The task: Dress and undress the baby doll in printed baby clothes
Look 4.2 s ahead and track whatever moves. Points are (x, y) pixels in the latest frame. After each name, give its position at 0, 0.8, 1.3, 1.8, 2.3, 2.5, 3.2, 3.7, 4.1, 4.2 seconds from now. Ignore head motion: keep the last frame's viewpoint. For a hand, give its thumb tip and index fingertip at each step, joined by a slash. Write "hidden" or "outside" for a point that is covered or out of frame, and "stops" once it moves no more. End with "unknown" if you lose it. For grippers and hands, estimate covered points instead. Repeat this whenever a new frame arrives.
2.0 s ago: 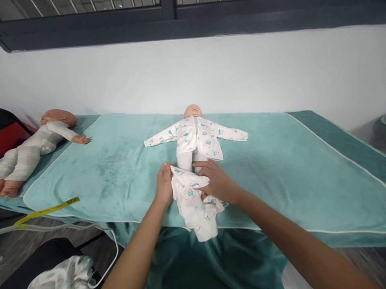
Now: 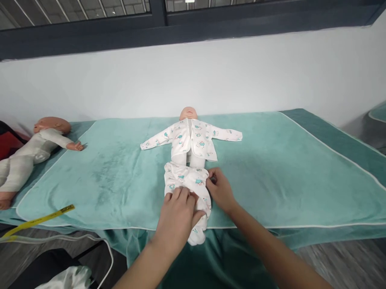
left hand: (200, 208)/(195, 205) (185, 175)/(181, 161) (183, 201)/(183, 191) (204, 219)/(197, 207) (189, 216)/(184, 217) (176, 212)/(181, 211) (187, 211)/(190, 198) (186, 191)/(189, 191) (186, 181)/(188, 180) (184, 180)/(185, 179)
right hand: (206, 179)/(208, 178) (205, 180)/(204, 178) (201, 171)/(200, 166) (208, 160)/(209, 159) (211, 163)/(213, 161) (217, 186)/(218, 187) (198, 201)/(206, 209) (199, 172)/(205, 180) (200, 164)/(204, 172) (202, 165)/(205, 172)

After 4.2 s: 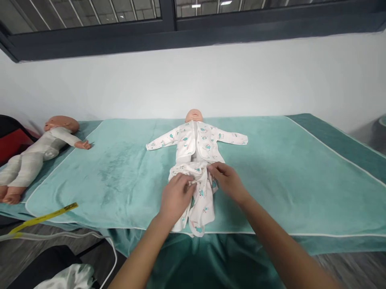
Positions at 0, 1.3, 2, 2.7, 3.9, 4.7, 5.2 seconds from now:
printed white baby pants: (195, 193) (192, 195) (192, 190) (194, 175) (198, 178) stops
left hand: (189, 182)/(190, 181) (160, 162)/(158, 159) (177, 155)/(175, 158) (183, 137)/(182, 138) (184, 144)/(186, 144) (180, 147)/(181, 144) (182, 148)/(183, 144)
right hand: (208, 167)/(210, 175) (235, 151)/(234, 155) (206, 159)/(207, 160) (207, 136)/(207, 138) (210, 141)/(214, 147) (211, 144)/(212, 143) (210, 143)/(212, 144)

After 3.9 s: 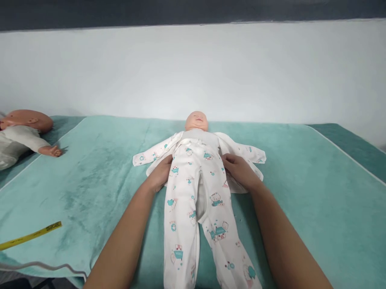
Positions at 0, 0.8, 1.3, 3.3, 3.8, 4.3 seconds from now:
left hand: (182, 164)/(185, 162) (176, 169)/(178, 160) (179, 171)/(181, 161) unknown
right hand: (218, 161)/(222, 168) (221, 169)/(220, 165) (219, 167)/(221, 166) (217, 165)/(215, 160) (214, 178)/(211, 167) (211, 169)/(212, 171)

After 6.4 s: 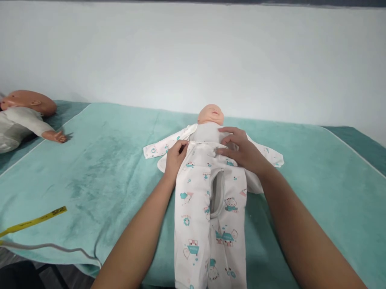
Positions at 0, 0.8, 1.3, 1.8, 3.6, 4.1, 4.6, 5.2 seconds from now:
printed white baby pants: (210, 210) (215, 200) (218, 200) (217, 200) (215, 197) stops
left hand: (189, 146)/(191, 148) (190, 155)/(194, 151) (201, 163)/(204, 156) (203, 162)/(201, 155) (202, 160)/(201, 150) (198, 153)/(198, 144) (194, 150)/(196, 144) (195, 149)/(199, 147)
right hand: (218, 151)/(223, 151) (235, 143)/(237, 143) (234, 161)/(230, 155) (233, 158)/(226, 153) unknown

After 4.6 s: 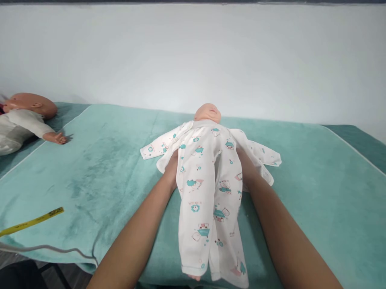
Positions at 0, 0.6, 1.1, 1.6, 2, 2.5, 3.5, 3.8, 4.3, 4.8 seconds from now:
left hand: (191, 150)/(193, 144) (192, 149)/(196, 147) (192, 149)/(194, 143) (195, 155)/(195, 145) (185, 147)/(187, 138) (193, 131)/(196, 130) (187, 128)/(188, 127) (178, 141)/(182, 137) (190, 275)/(192, 250) (186, 271)/(190, 258)

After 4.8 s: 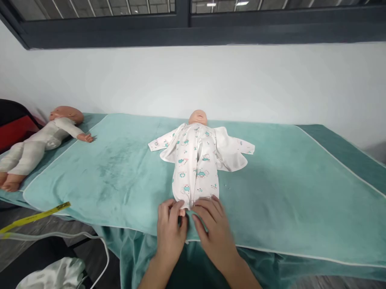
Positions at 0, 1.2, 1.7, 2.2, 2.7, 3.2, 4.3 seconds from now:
printed white baby pants: (196, 167) (198, 173) (196, 165) (198, 165) (196, 171) (191, 174) (191, 174)
left hand: (181, 214)/(183, 203) (175, 169)/(179, 160) (189, 170)/(190, 160) (186, 165)/(187, 156) (175, 164)/(177, 164) (163, 159)/(164, 155) (159, 152)/(160, 151)
right hand: (201, 217)/(193, 213) (219, 172)/(210, 166) (207, 170)/(201, 160) (203, 171)/(197, 169) (213, 171)/(205, 168) (239, 165)/(237, 161) (185, 133)/(184, 128)

